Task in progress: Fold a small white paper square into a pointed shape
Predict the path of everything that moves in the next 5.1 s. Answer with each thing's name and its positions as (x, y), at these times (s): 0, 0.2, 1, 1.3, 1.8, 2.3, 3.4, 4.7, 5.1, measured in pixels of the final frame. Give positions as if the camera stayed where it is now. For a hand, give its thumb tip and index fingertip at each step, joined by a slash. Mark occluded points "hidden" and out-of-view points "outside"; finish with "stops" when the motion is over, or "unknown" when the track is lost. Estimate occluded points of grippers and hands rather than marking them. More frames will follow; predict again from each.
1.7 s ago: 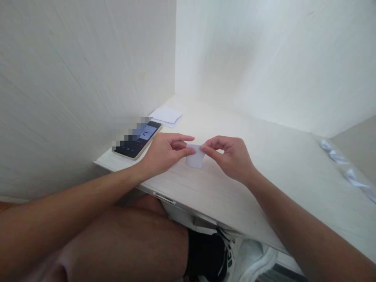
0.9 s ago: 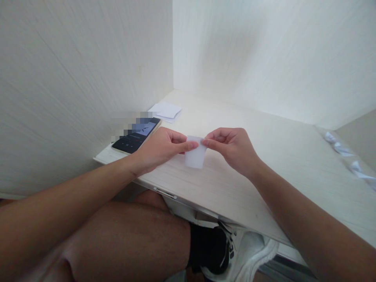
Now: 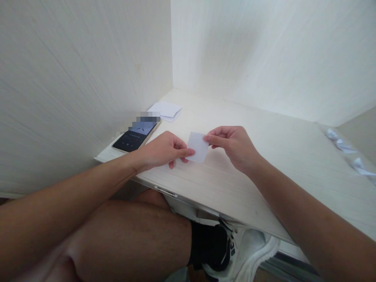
small white folded paper: (197, 147) (198, 147) (200, 134) (196, 132) (193, 142) (188, 150) (196, 134) (181, 143) (185, 136)
left hand: (197, 153)/(188, 163) (196, 155)/(190, 163) (201, 149)/(198, 152) (195, 137)/(193, 141) (192, 138)/(185, 143) (195, 144)/(190, 148) (190, 133)/(187, 137) (188, 141)/(189, 136) (191, 130)/(195, 129)
right hand: (202, 137)/(206, 139) (203, 137)/(207, 139) (210, 126)/(216, 129) (207, 130)/(211, 132) (199, 141)/(202, 146) (193, 151)/(197, 160) (198, 139)/(204, 148) (191, 151)/(187, 156) (195, 141)/(195, 147)

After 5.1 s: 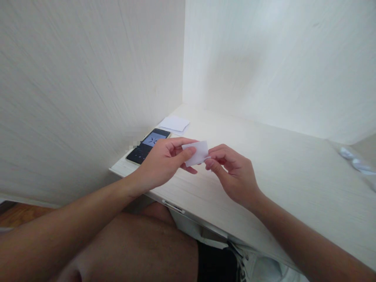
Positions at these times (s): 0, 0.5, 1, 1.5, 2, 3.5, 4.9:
small white folded paper: (196, 154) (198, 159) (201, 156) (200, 153) (202, 155) (202, 164) (208, 165)
left hand: (203, 150)/(206, 148) (205, 157)/(203, 147) (213, 164)/(208, 148) (206, 154)/(205, 143) (208, 169)/(211, 163) (205, 162)/(208, 160) (204, 166)/(208, 166)
right hand: (206, 159)/(206, 165) (213, 162)/(204, 166) (205, 160)/(208, 166) (203, 167)/(207, 166) (211, 160)/(211, 165) (209, 165)/(213, 167) (208, 168)/(206, 166)

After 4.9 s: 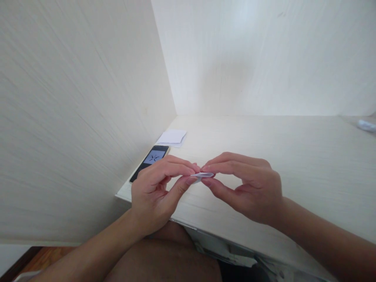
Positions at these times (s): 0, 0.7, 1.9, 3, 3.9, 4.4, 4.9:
left hand: (197, 177)/(199, 177) (198, 178)/(204, 177) (196, 174)/(199, 176) (199, 162)/(196, 167) (199, 161)/(197, 165) stops
right hand: (203, 179)/(198, 178) (203, 179)/(199, 178) (202, 176)/(199, 177) (199, 165)/(198, 176) (197, 168)/(207, 185) (192, 173)/(203, 186) (198, 175)/(206, 188)

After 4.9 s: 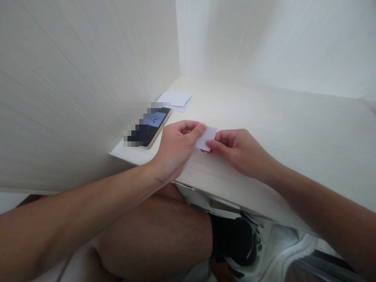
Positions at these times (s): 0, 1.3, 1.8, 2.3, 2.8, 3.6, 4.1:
left hand: (208, 126)/(205, 129) (214, 125)/(206, 131) (221, 130)/(208, 134) (213, 130)/(209, 133) (209, 123)/(207, 130) (214, 124)/(211, 127) (217, 139)/(212, 138)
right hand: (205, 142)/(211, 155) (211, 144)/(218, 154) (212, 133)/(215, 143) (216, 130)/(217, 137) (213, 135)/(223, 145) (215, 139)/(222, 148) (213, 137)/(213, 129)

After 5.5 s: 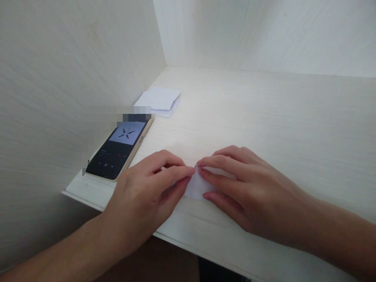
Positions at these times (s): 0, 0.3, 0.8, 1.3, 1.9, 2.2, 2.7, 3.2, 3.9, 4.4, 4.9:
left hand: (185, 173)/(194, 174) (183, 185)/(197, 179) (180, 182)/(197, 181) (182, 184)/(197, 182) (184, 181)/(197, 181) (182, 179)/(198, 181) (184, 180)/(198, 180) (188, 182)/(198, 180) (189, 184)/(198, 182) (193, 205)/(198, 181) (167, 246)/(179, 194)
right hand: (205, 189)/(200, 180) (205, 187)/(200, 181) (206, 187)/(197, 181) (210, 184)/(198, 183) (209, 183)/(200, 184) (210, 183)/(200, 185) (209, 183)/(199, 185) (208, 183)/(196, 180) (220, 186)/(194, 186) (208, 209)/(190, 177) (206, 210)/(194, 172)

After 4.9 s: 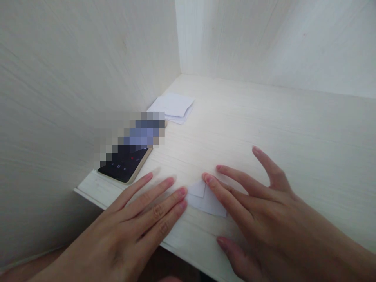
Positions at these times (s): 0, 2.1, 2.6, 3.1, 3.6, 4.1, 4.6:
small white folded paper: (204, 198) (211, 199) (211, 199) (213, 201) (212, 198) (215, 197) (216, 212)
left hand: (172, 259)/(189, 206) (196, 223)/(213, 205) (199, 205)/(217, 202) (198, 209)/(223, 198) (199, 221)/(230, 202) (209, 214)/(220, 210) (214, 236)/(221, 210)
right hand: (215, 226)/(204, 184) (242, 222)/(214, 200) (240, 208)/(212, 210) (232, 203)/(215, 211) (233, 212)/(210, 213) (224, 206)/(214, 199) (219, 228)/(209, 187)

